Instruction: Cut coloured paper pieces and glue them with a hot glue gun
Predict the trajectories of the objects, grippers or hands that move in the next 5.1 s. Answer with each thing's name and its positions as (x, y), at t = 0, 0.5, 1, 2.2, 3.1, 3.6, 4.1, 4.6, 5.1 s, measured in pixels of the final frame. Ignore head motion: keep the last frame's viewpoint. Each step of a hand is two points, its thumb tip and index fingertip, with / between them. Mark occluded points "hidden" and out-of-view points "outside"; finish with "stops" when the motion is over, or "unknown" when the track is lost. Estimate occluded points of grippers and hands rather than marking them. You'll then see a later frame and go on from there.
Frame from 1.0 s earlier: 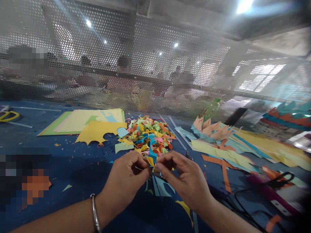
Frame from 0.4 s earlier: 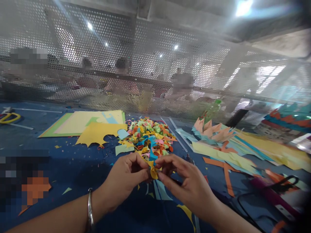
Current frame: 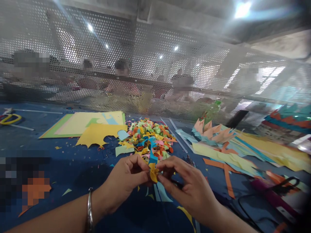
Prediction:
left hand: (156, 176)/(146, 172) (155, 175)/(145, 173) (145, 174)/(143, 174) (142, 177)/(145, 177) (142, 176)/(145, 177) (142, 171)/(143, 176) (143, 168)/(141, 174) (144, 168)/(142, 174) (145, 171)/(145, 176)
right hand: (163, 177)/(158, 172) (162, 177)/(159, 177) (163, 176)/(160, 178) (164, 179)/(161, 180) (161, 178)/(158, 178) (160, 177)/(157, 171) stops

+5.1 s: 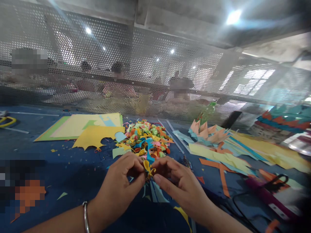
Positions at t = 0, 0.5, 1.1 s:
right hand: (155, 176)/(153, 171) (155, 175)/(153, 169) (155, 177)/(154, 178)

